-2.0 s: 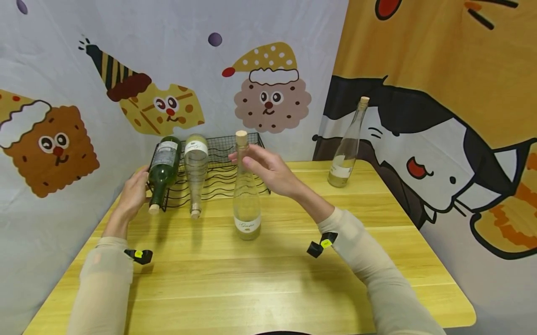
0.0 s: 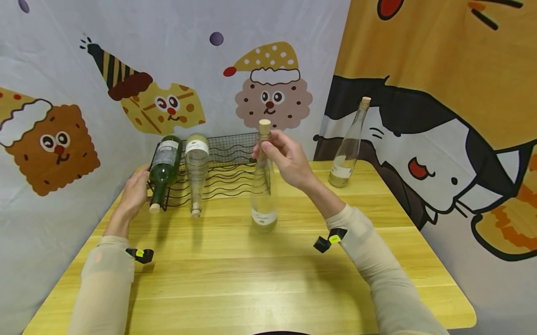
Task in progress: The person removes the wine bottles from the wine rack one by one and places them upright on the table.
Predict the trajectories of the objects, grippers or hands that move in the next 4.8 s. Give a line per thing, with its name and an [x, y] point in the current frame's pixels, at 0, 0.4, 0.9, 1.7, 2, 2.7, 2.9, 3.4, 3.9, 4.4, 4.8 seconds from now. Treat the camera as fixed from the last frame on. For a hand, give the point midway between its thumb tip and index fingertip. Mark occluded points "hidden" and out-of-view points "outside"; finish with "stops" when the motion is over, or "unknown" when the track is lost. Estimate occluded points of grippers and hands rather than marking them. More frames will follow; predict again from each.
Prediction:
clear glass bottle with cork: [264, 181] [275, 176] [288, 169] [301, 160] [304, 157] [309, 152] [310, 151] [316, 146] [321, 145] [325, 145] [327, 145]
right hand: [261, 143] [274, 138] [290, 130] [306, 120] [309, 117] [315, 114] [316, 113] [322, 108] [329, 107] [334, 107] [336, 107]

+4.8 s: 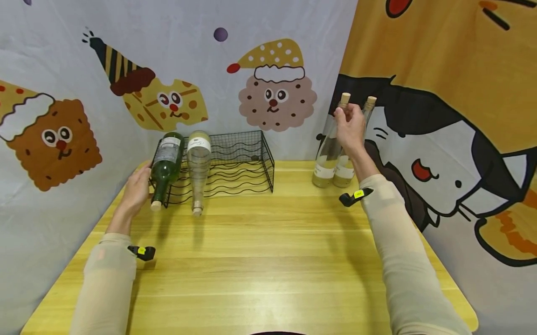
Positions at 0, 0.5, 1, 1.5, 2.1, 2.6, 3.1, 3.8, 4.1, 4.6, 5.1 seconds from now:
right hand: [341, 106] [342, 106] [345, 105] [351, 102] [346, 99] [324, 106] [304, 119] [288, 136] [285, 141] [282, 146] [276, 151]

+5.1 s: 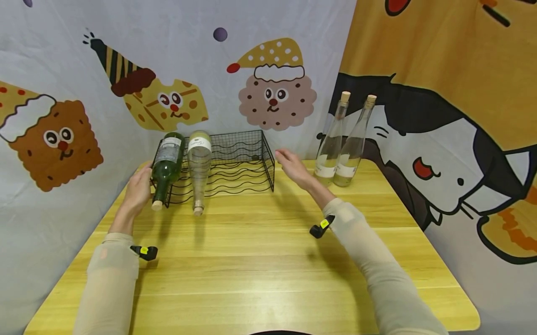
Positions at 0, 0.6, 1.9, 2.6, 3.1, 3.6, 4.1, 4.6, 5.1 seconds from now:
left hand: [149, 164] [149, 164] [149, 162] [150, 145] [172, 142] [195, 157] [196, 174] [199, 182] [201, 187]

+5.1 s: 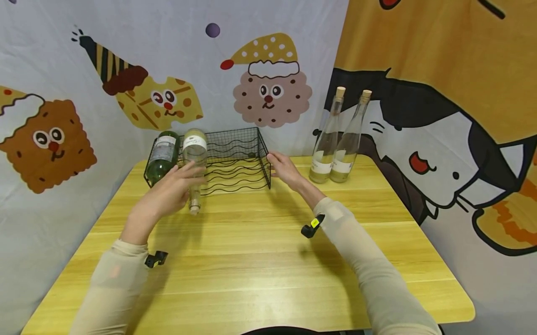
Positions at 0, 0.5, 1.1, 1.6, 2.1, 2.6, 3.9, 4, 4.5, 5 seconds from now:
clear glass bottle with cork: [195, 167] [197, 166] [199, 164] [201, 160] [199, 157] [197, 154] [208, 158] [210, 161] [213, 166] [218, 176]
left hand: [197, 186] [203, 191] [209, 189] [211, 179] [203, 171] [199, 165] [206, 157] [206, 161] [207, 160] [213, 164]

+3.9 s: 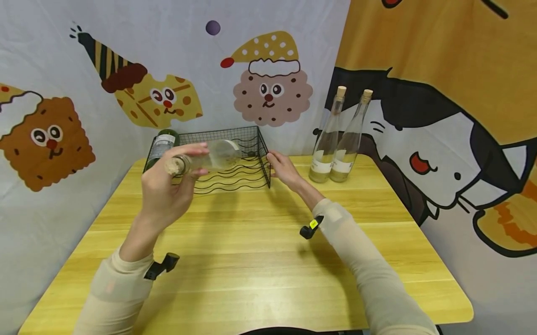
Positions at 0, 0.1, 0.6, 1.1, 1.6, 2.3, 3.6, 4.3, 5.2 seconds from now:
clear glass bottle with cork: [207, 157] [209, 160] [213, 165] [218, 175] [226, 184] [234, 188] [240, 180] stops
left hand: [205, 156] [205, 160] [206, 160] [212, 163] [222, 165] [232, 164] [244, 147] [243, 146] [200, 133]

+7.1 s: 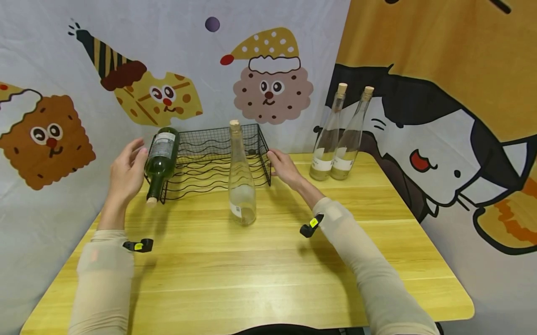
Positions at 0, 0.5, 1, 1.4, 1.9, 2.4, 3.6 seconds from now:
left hand: [141, 142] [138, 152] [142, 159] stops
right hand: [270, 149] [270, 149] [269, 149] [270, 149] [270, 148] [274, 140] [270, 128]

